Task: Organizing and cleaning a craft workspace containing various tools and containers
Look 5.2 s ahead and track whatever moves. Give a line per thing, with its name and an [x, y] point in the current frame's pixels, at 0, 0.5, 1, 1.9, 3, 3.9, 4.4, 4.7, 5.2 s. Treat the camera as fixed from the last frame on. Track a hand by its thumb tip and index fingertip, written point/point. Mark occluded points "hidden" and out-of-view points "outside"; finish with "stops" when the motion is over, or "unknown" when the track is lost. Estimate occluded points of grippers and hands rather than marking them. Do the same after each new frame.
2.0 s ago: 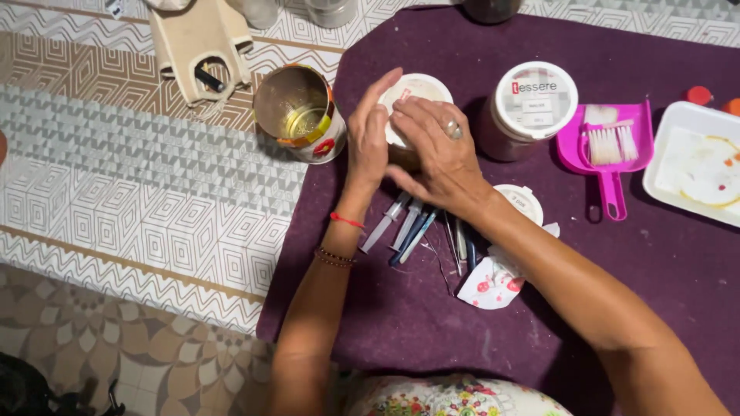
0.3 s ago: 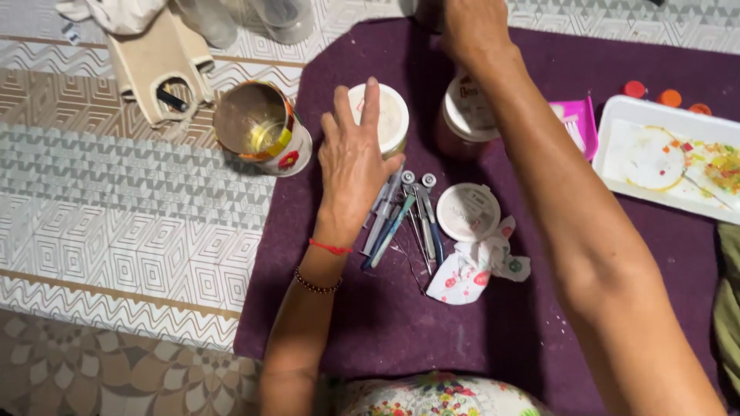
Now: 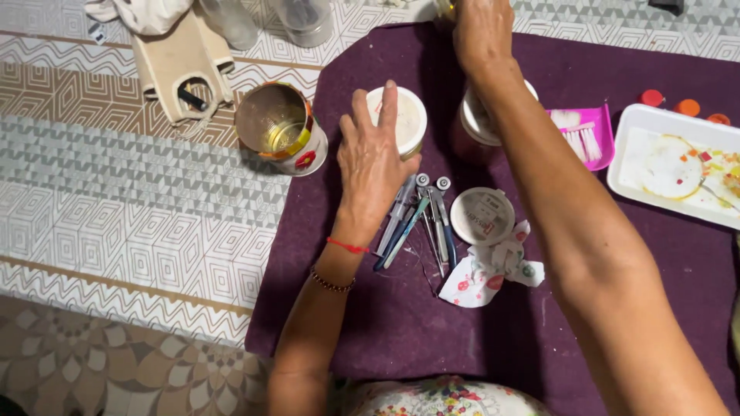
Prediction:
white-lidded jar of yellow tiles: [393, 125] [361, 78] [357, 76] [352, 86] stops
clear jar of dark tiles: [453, 9] [426, 63] [421, 114] [412, 118] [412, 122] [414, 113] [430, 116] stops
round white labelled lid: [482, 216] [482, 216] [482, 216] [457, 138] [417, 105] [415, 96] [440, 100] [440, 96] [441, 89]
left hand: [416, 158]/[389, 82] [382, 104]/[346, 44] [390, 89]/[331, 50] [390, 155]/[368, 118] [401, 128]/[399, 100] [406, 123]/[403, 104] [472, 71]/[463, 53] [479, 85]/[472, 90] [478, 88]/[466, 36]
right hand: [472, 18]/[465, 10] [435, 66]/[452, 73] [446, 131]/[441, 127] [441, 184]/[444, 118] [412, 147]/[408, 84] [406, 109]/[408, 70] [422, 145]/[412, 122] [424, 152]/[413, 124] [417, 144]/[418, 125]

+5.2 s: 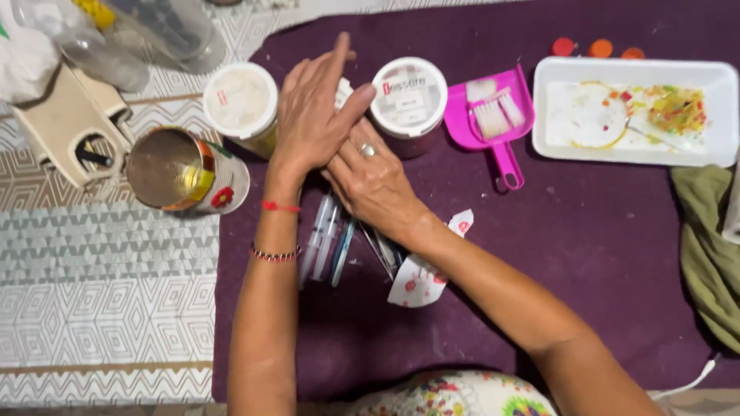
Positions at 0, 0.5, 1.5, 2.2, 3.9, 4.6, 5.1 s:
clear jar of dark tiles: [333, 125] [339, 136] [335, 117] [335, 119] [324, 92] stops
round white labelled lid: [335, 98] [342, 118] [333, 109] [334, 111] [318, 77] stops
tessere jar of mauve tiles: [408, 105] [408, 105] [406, 106] [404, 109] [395, 52] [380, 53] [380, 53]
small pink dustpan: [491, 116] [491, 116] [491, 116] [491, 116] [472, 149] [468, 153] [468, 153]
wide pink hand brush: [495, 113] [495, 113] [495, 113] [495, 113] [495, 113] [459, 158] [546, 127]
narrow pink brush with curved handle: [481, 91] [481, 91] [481, 91] [481, 91] [481, 91] [481, 91] [466, 140]
left hand: [372, 89]/[348, 35] [340, 85]/[332, 37] [372, 141]/[362, 63] [370, 137]/[352, 80] [418, 84]/[416, 39] [443, 80]/[456, 33] [461, 160]/[441, 106]
right hand: [322, 163]/[319, 143] [348, 158]/[331, 138] [387, 137]/[384, 73] [372, 135]/[387, 76] [472, 214]/[463, 183] [463, 176]/[474, 142] [554, 136]/[562, 121]

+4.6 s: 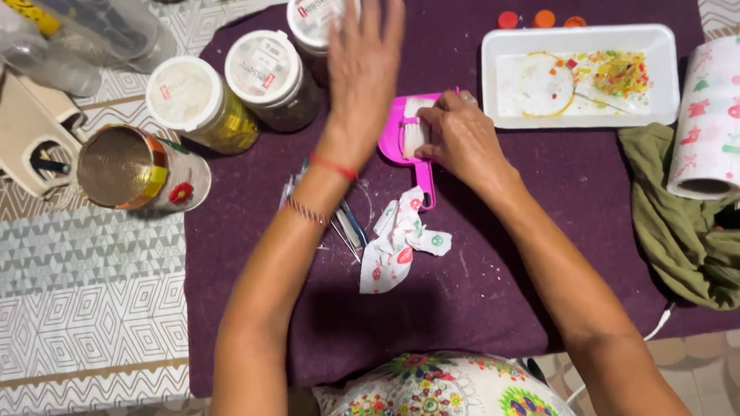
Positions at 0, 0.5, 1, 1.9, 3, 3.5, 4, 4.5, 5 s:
small pink dustpan: [414, 129] [414, 129] [414, 129] [433, 113] [447, 1] outside outside outside outside
wide pink hand brush: [416, 135] [495, 101] [487, 121] [506, 71] outside outside outside outside outside
narrow pink brush with curved handle: [416, 110] [420, 117] [354, 130] [346, 142] stops
left hand: [387, 55]/[392, 6] [419, 137]/[393, 83] [344, 144]/[330, 134] [428, 173]/[421, 144] [446, 65]/[443, 40] [451, 41]/[441, 23] [453, 42]/[442, 26] [434, 24]/[422, 1] [421, 11]/[412, 0]
right hand: [420, 152]/[428, 117] [498, 104]/[505, 89] [502, 105]/[499, 126] [489, 119]/[477, 134] [558, 3]/[569, 2] outside outside outside outside

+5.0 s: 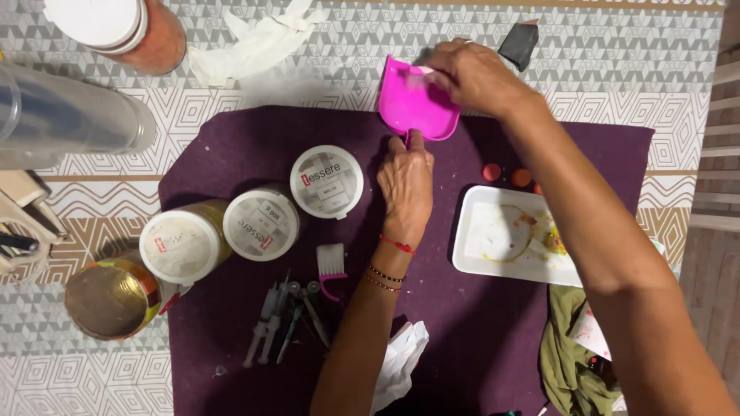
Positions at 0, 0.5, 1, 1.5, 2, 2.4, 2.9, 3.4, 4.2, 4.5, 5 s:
small pink dustpan: [417, 102] [418, 112] [454, 139] [445, 132] [459, 126] [458, 124] [464, 136] [468, 141] [457, 140] stops
wide pink hand brush: [423, 76] [417, 110] [524, 27] [468, 147] [477, 104] [483, 68] [511, 60] [479, 115] [495, 58] [499, 58] [501, 87]
folded dark sandpaper piece: [519, 45] [519, 45] [517, 50] [440, 155] [468, 133] [467, 134] [462, 146] [474, 152] [454, 149] [457, 149] [454, 154]
left hand: [419, 150]/[413, 135] [419, 167]/[416, 140] [431, 193]/[438, 165] [437, 190]/[438, 169] [440, 179]/[443, 154] [440, 174]/[441, 154] [440, 187]/[446, 163] [460, 186]/[459, 173] [446, 185]/[443, 176] [446, 185]/[443, 176] [443, 191]/[446, 170]
right hand: [431, 75]/[432, 76] [430, 102]/[434, 108] [495, 53]/[544, 31] [446, 173]/[473, 134] [579, 33]/[572, 34] [492, 58]/[489, 70] [515, 61]/[507, 61] [492, 101]/[488, 113] [496, 65]/[492, 69] [509, 65]/[499, 66] [500, 106]/[496, 103]

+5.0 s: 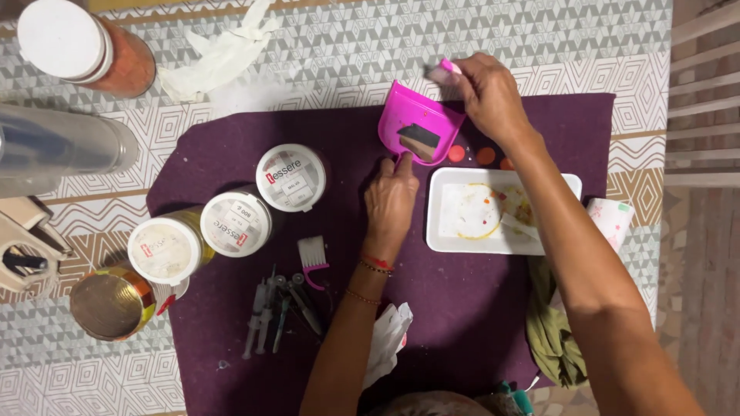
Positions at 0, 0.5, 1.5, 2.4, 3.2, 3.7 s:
small pink dustpan: [419, 125] [450, 192] [481, 218] [484, 246] [451, 122] [463, 113]
wide pink hand brush: [446, 72] [514, 186] [544, 230] [480, 284] [469, 159] [461, 76]
folded dark sandpaper piece: [419, 141] [443, 209] [501, 215] [454, 270] stops
left hand: [411, 177]/[412, 156] [416, 240]/[430, 221] [455, 256]/[463, 253] [438, 269]/[435, 288] [449, 163]/[444, 161] [462, 156]/[455, 151]
right hand: [448, 90]/[445, 87] [527, 196]/[519, 191] [513, 237]/[551, 226] [446, 299]/[486, 267] unknown

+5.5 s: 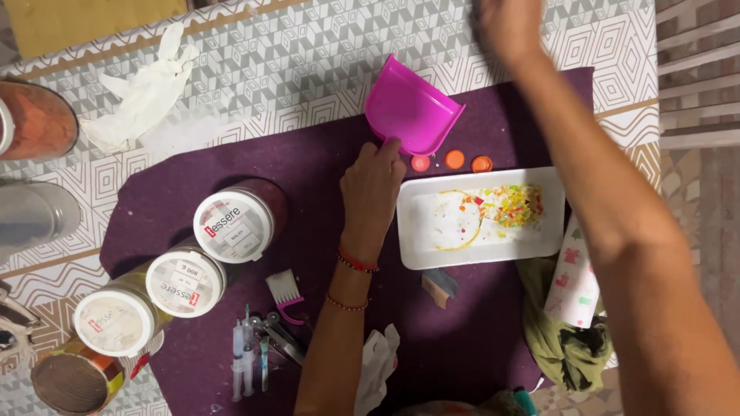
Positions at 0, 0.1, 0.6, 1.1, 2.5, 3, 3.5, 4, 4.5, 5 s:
small pink dustpan: [412, 107] [408, 108] [365, 171] [363, 168] [344, 182] [347, 199] [348, 214] [343, 211] [351, 189] [349, 201]
wide pink hand brush: hidden [416, 62] [529, 61] [410, 78] [347, 161] [354, 167] [331, 141] [455, 86] [436, 93] [423, 90]
left hand: [394, 161]/[396, 142] [393, 162]/[397, 142] [356, 224]/[361, 202] [352, 224]/[354, 200] [354, 233]/[354, 213] [351, 252]/[351, 230] [352, 269]/[346, 247] [343, 265]/[340, 245] [345, 242]/[345, 220] [351, 251]/[347, 232]

